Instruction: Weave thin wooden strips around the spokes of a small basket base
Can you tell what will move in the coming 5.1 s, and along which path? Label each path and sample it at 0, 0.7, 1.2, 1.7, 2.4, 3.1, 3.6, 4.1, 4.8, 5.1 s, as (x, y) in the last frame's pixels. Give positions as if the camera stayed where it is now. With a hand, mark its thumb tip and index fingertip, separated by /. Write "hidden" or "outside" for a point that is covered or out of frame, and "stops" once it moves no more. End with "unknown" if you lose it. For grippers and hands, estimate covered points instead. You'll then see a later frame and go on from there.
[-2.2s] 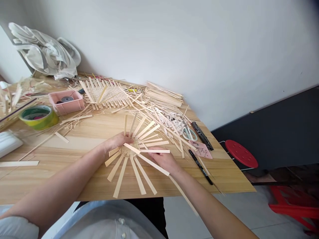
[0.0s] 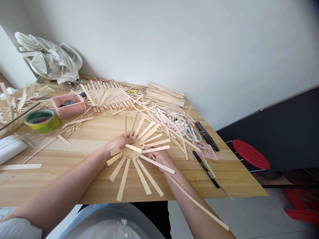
long thin wooden weaving strip: (184, 191) (185, 181) (168, 188) (181, 172) (155, 142) (164, 126) (164, 152) (159, 164) (182, 154) (183, 149)
right hand: (145, 148)/(150, 155) (142, 149)/(144, 150) (145, 147)/(144, 147) (154, 150)/(149, 147) (154, 147)/(152, 147) (154, 145)/(154, 146) (151, 148)/(148, 146) (146, 147)/(148, 141) (150, 147)/(151, 140) (157, 147)/(159, 144)

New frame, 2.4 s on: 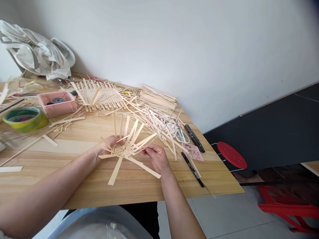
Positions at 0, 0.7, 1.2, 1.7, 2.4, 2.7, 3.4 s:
long thin wooden weaving strip: (146, 143) (155, 128) (155, 153) (149, 165) (171, 155) (172, 151) (172, 158)
right hand: (145, 149)/(143, 149) (145, 146)/(145, 147) (142, 150)/(139, 148) (137, 149)/(140, 143) (141, 149)/(142, 142) (148, 149)/(150, 145) (151, 145)/(152, 141)

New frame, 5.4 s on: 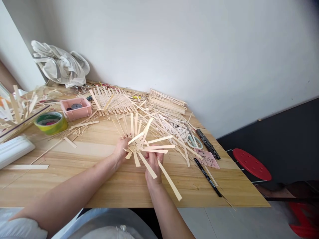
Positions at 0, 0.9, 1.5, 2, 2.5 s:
small woven basket base with radiating spokes: (136, 144) (135, 143) (136, 143) (138, 143) (151, 142)
long thin wooden weaving strip: (166, 175) (152, 175) (158, 173) (163, 174) (183, 171)
left hand: (135, 139)/(134, 137) (133, 141)/(134, 136) (133, 138)/(131, 135) (134, 136)/(132, 131) (150, 145)/(146, 133)
right hand: (150, 146)/(150, 147) (146, 155)/(143, 147) (149, 153)/(146, 148) (149, 149)/(152, 144) (167, 145)/(165, 145)

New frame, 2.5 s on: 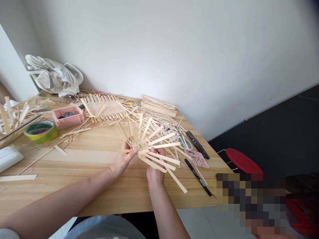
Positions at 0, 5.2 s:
small woven basket base with radiating spokes: (140, 146) (140, 167)
long thin wooden weaving strip: (170, 172) (162, 130)
left hand: (138, 148)/(135, 137) (137, 154)/(134, 153)
right hand: (154, 148)/(154, 148) (157, 170)/(151, 161)

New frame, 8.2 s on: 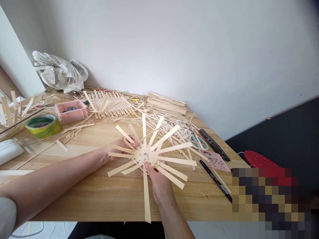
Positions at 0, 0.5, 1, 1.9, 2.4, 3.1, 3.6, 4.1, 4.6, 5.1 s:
small woven basket base with radiating spokes: (146, 157) (148, 156) (147, 159) (147, 158) (147, 162) (150, 170) (149, 170) (147, 170) (148, 168) (147, 164)
long thin wooden weaving strip: (159, 128) (166, 110) (156, 111) (163, 115) (170, 125) (194, 141) (194, 142) (194, 146) (190, 145) (180, 148)
left hand: (138, 145)/(136, 144) (140, 146)/(140, 146) (138, 149)/(137, 144) (140, 147)/(138, 144) (142, 151)/(139, 147) (145, 158)/(143, 153) (147, 155)/(144, 153) (146, 156)/(145, 155) (147, 154)/(143, 150) (145, 149)/(139, 146)
right hand: (146, 160)/(156, 148) (147, 161)/(158, 148) (148, 164)/(158, 150) (146, 163)/(157, 149) (191, 201)/(195, 215) (156, 151)/(158, 154) (156, 153)/(155, 153) (155, 153)/(153, 156) (153, 151)/(153, 151) (153, 148)/(154, 151)

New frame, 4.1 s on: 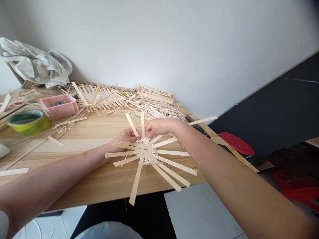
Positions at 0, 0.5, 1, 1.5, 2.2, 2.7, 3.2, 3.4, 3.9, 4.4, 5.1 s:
long thin wooden weaving strip: (184, 125) (181, 125) (173, 129) (173, 130) (174, 130) (175, 130) (168, 126) (171, 124) (169, 123) (166, 126) (163, 135)
left hand: (145, 140)/(143, 139) (145, 137)/(140, 136) (142, 134)/(136, 133) (142, 134)/(136, 132) (145, 137)/(145, 137) (143, 140)/(142, 137) stops
right hand: (152, 137)/(150, 140) (150, 136)/(150, 136) (149, 133)/(151, 136) (151, 136)/(155, 134) (150, 136)/(150, 138) (147, 136)/(149, 139) (161, 132)/(156, 133) (166, 129)/(158, 125) (168, 125)/(168, 120) (168, 127)/(168, 130) (157, 136)/(160, 142)

